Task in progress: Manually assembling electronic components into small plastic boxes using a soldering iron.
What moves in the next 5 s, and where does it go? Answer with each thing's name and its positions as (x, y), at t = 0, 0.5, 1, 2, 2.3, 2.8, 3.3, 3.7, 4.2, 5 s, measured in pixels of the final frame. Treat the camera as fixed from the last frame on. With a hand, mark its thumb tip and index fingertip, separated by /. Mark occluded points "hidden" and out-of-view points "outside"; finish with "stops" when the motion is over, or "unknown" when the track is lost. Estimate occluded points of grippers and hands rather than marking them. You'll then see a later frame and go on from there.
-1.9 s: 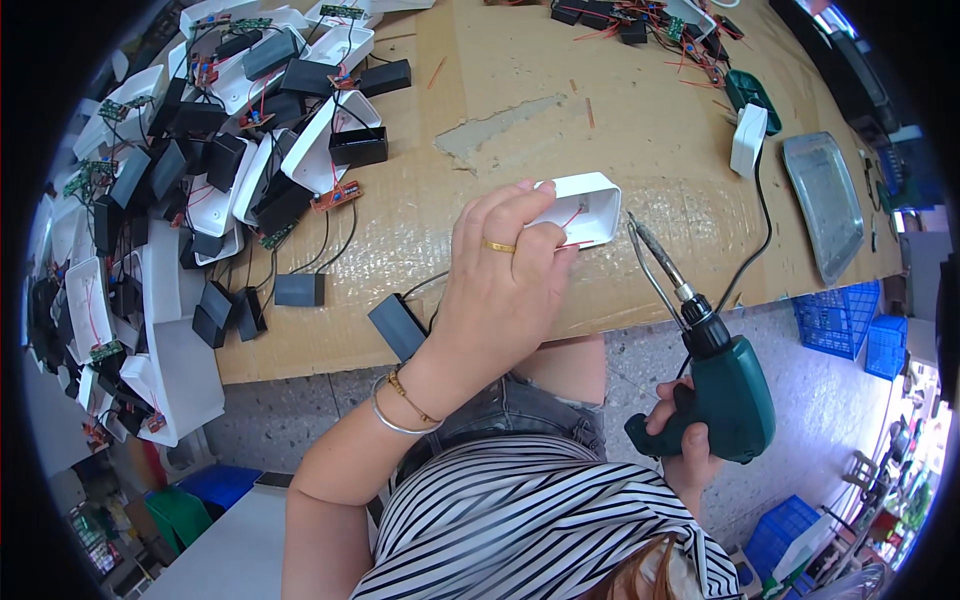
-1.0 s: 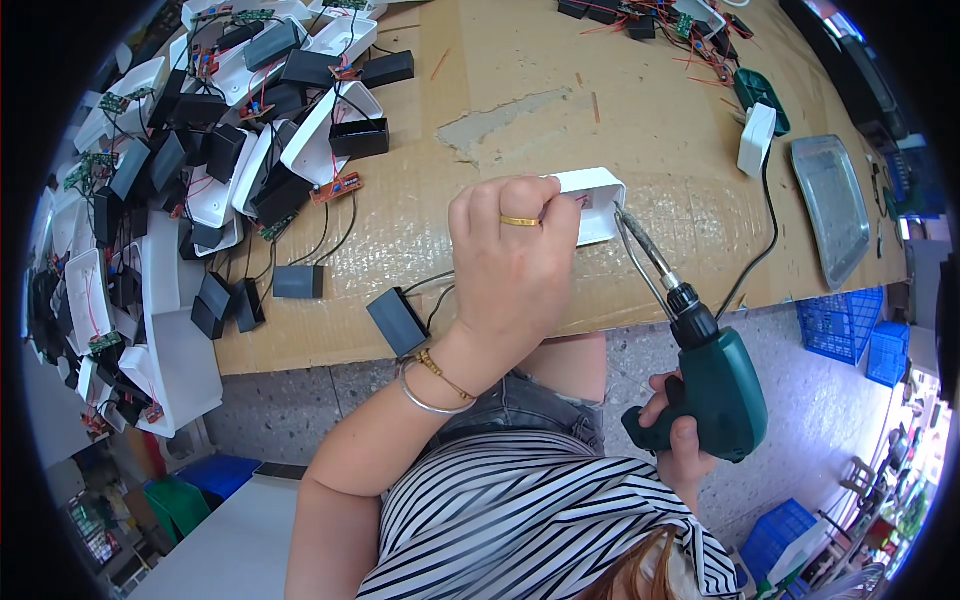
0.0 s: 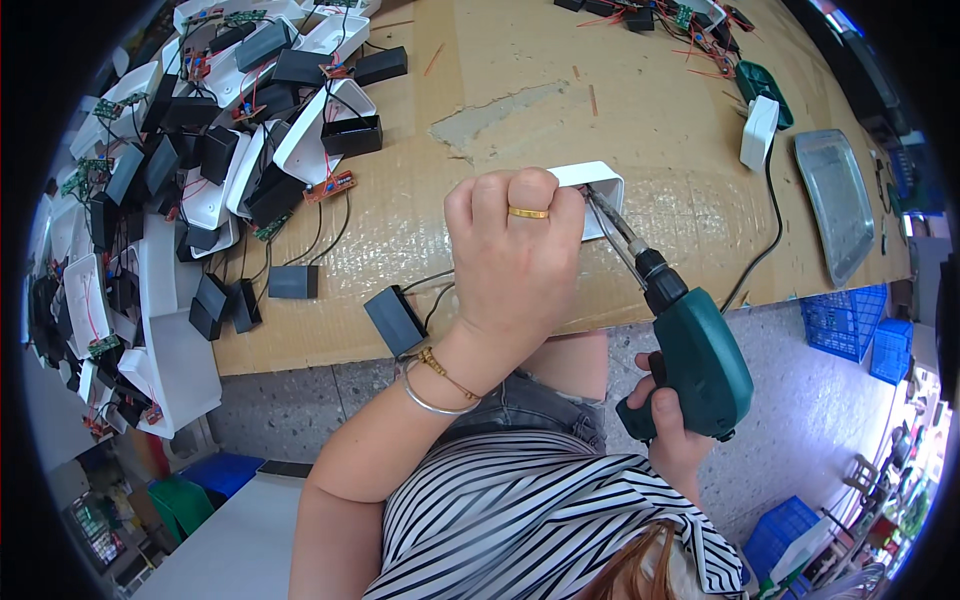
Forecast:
green soldering gun: (694, 348) (700, 346) (707, 340) (724, 382) (728, 370) (741, 314) (755, 245) (756, 236) (752, 225) (761, 219)
white plastic box: (579, 199) (579, 199) (580, 199) (578, 199) (565, 198) (240, 28) hidden hidden hidden hidden
white plastic box: hidden hidden hidden hidden hidden hidden hidden outside outside (498, 156)
left hand: (567, 209)/(559, 215) (560, 224)/(555, 213) (562, 220)/(556, 211) (558, 216)/(554, 210) (565, 240)/(567, 180) (263, 64)/(203, 31) outside outside outside (508, 212)/(469, 112)
right hand: (657, 392)/(670, 339) (665, 383)/(670, 345) (672, 380)/(668, 350) (687, 429)/(689, 368) (694, 411)/(696, 355) (711, 350)/(711, 311) (759, 286)/(715, 254) (772, 290)/(714, 247) (762, 268)/(708, 231) unknown

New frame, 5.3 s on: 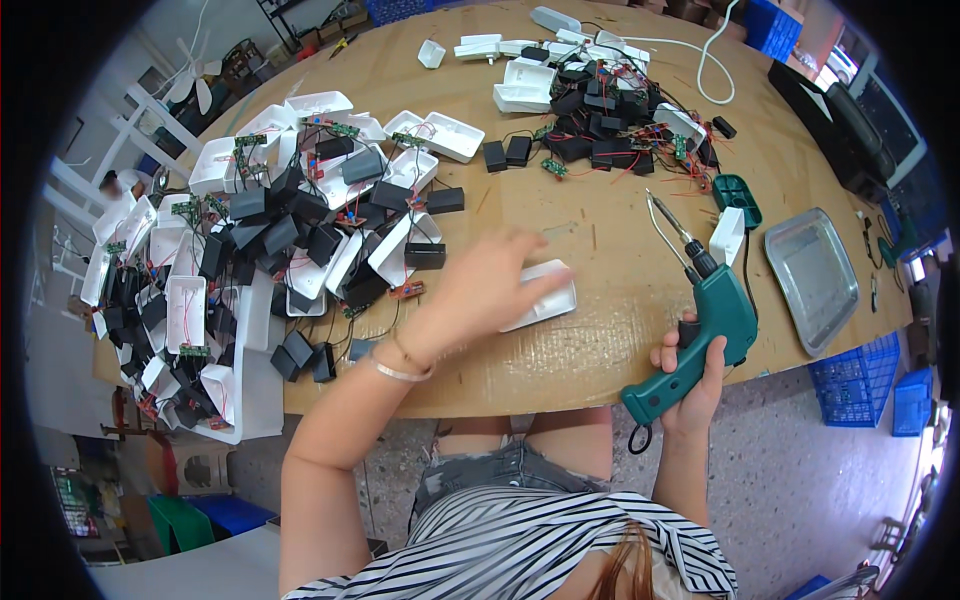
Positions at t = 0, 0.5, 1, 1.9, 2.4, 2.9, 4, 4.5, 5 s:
green soldering gun: (722, 310) (717, 311) (717, 319) (713, 360) (711, 361) (713, 364) (710, 380) (678, 411) (663, 392)
white plastic box: (540, 295) (513, 284) (513, 284) (513, 284) (513, 284) (513, 284) (545, 309) (557, 286) (561, 289)
black capacitor with wired circuit board: (494, 156) (524, 155) (433, 165) (564, 417) (561, 410) (560, 416) (433, 363) (444, 362) (444, 362)
left hand: (550, 282)/(546, 236) (547, 111)/(544, 123) (394, 44)/(399, 55) (586, 383)/(583, 378) (582, 401)/(581, 386) (592, 413)/(587, 398) (533, 330)/(523, 324) (539, 318)/(532, 305) (538, 319)/(535, 311)
right hand: (723, 337)/(687, 316) (722, 339)/(684, 319) (685, 364)/(677, 309) (625, 395)/(659, 345) (630, 393)/(664, 343) (627, 395)/(658, 347) (635, 407)/(664, 364) (633, 440)/(650, 398) (628, 428)/(647, 393)

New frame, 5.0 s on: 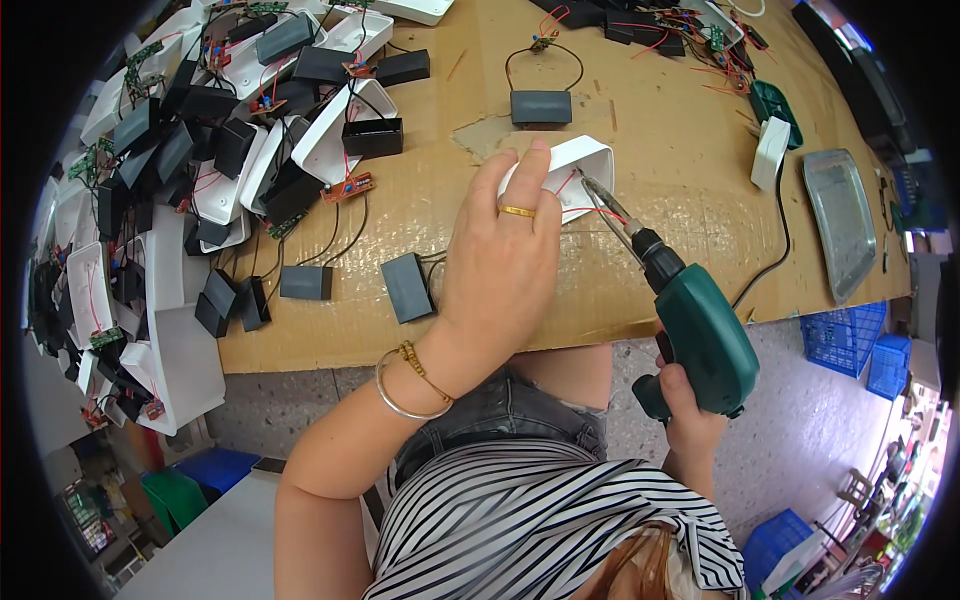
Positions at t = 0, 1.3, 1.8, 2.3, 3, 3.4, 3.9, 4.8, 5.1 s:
green soldering gun: (701, 327) (709, 310) (714, 314) (710, 311) (715, 321) (708, 314) (715, 321) (754, 339) (750, 341)
right hand: (657, 372)/(677, 324) (668, 356)/(681, 317) (679, 358)/(695, 305) (669, 359)/(680, 320) (678, 364)/(694, 306) (671, 361)/(689, 310) (678, 364)/(696, 308) (721, 380)/(735, 316) (715, 380)/(722, 318)

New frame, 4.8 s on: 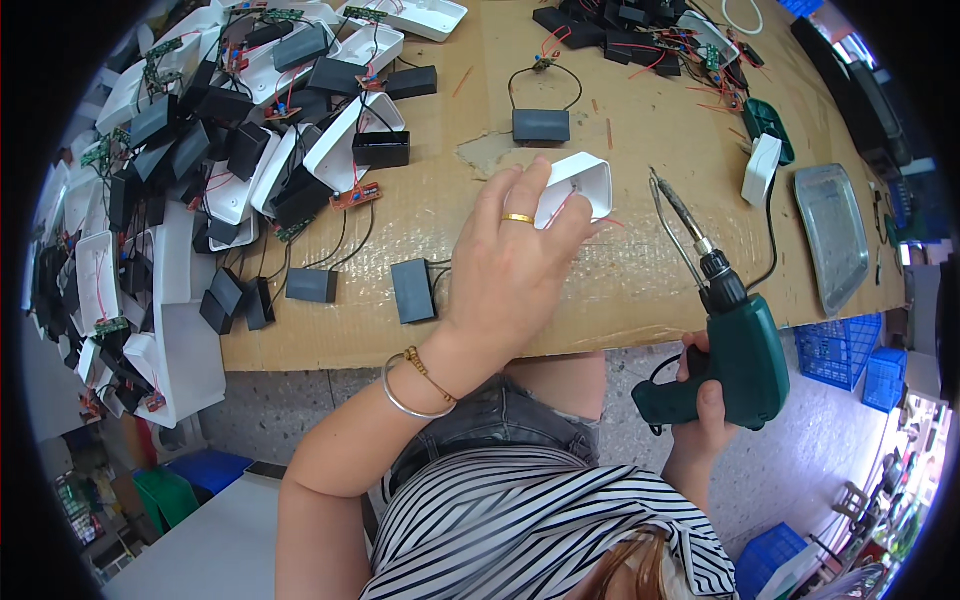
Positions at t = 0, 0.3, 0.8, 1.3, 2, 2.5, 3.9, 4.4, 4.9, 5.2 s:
green soldering gun: (742, 348) (738, 350) (693, 345) (694, 336) (736, 360) (737, 358) (707, 360) (704, 362) (698, 350) (698, 348)
white plastic box: (570, 190) (577, 198) (578, 196) (580, 195) (569, 198) (578, 198) (583, 202) (594, 212) stops
left hand: (571, 234)/(567, 205) (571, 226)/(562, 212) (561, 215)/(553, 201) (560, 217)/(555, 210) (570, 229)/(567, 213) (572, 213)/(574, 206) (566, 218)/(563, 212) (578, 231)/(572, 213) (578, 231)/(575, 213) unknown
right hand: (710, 387)/(724, 326) (703, 387)/(711, 328) (650, 382)/(678, 339) (651, 372)/(674, 334) (696, 395)/(709, 332) (699, 391)/(711, 332) (665, 395)/(690, 336) (661, 396)/(688, 339) (652, 383)/(677, 340) (655, 384)/(674, 341)

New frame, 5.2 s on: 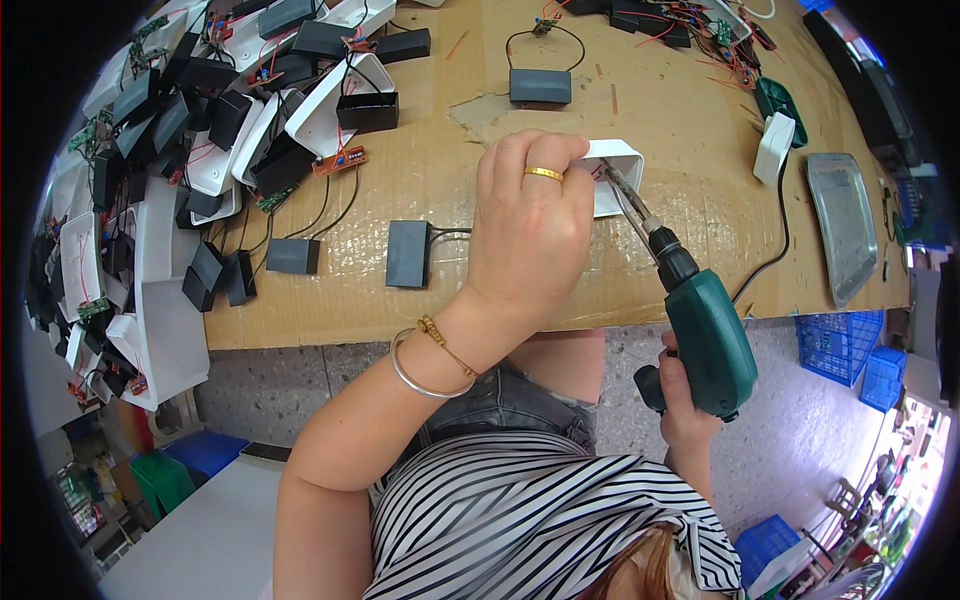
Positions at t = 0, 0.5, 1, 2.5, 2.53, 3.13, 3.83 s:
green soldering gun: (706, 330) (704, 331) (712, 341) (708, 328) (707, 328) (714, 347) (743, 347)
right hand: (659, 367)/(681, 322) (656, 361)/(679, 323) (665, 372)/(687, 321) (657, 363)/(681, 322) (656, 362)/(680, 323) (668, 375)/(697, 318) (704, 384)/(715, 320)

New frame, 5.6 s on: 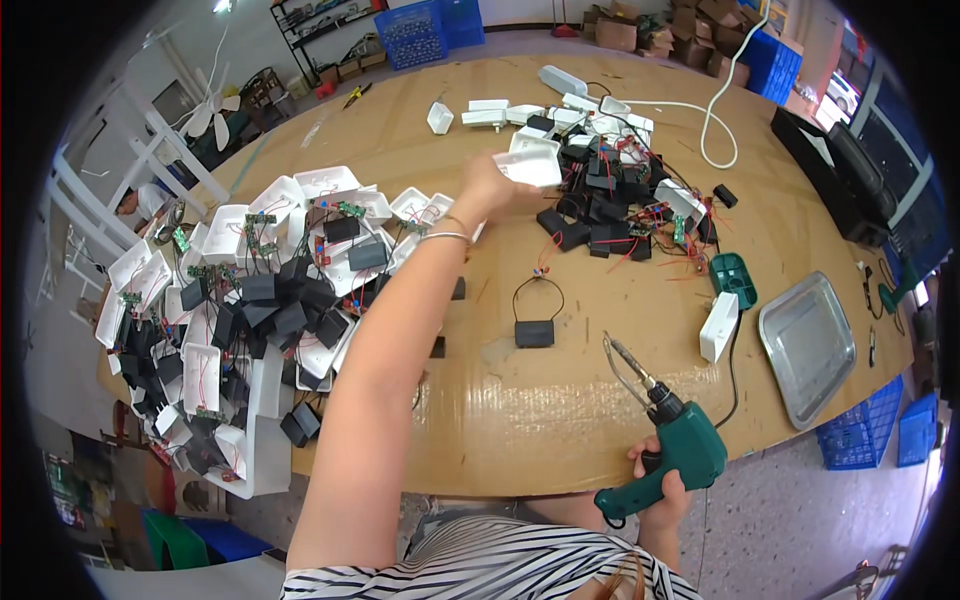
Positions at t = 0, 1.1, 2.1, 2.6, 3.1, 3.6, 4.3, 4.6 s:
green soldering gun: (687, 442) hidden (692, 434) (687, 459) (660, 459) (671, 446) (650, 499) (644, 507)
black capacitor with wired circuit board: (534, 331) (534, 331) (504, 299) (495, 519) (486, 513) (441, 413) (457, 428) (457, 426)
white plastic box: (528, 167) (540, 395) (509, 372) (509, 372) (509, 372) (509, 372) (552, 391) (555, 389)
left hand: (534, 198)/(510, 165) (540, 420)/(524, 369) (507, 213)/(517, 214) (534, 477)/(541, 471) (521, 482)/(520, 473) (529, 415)/(517, 412) (548, 398)/(539, 393) (547, 398)/(539, 395)

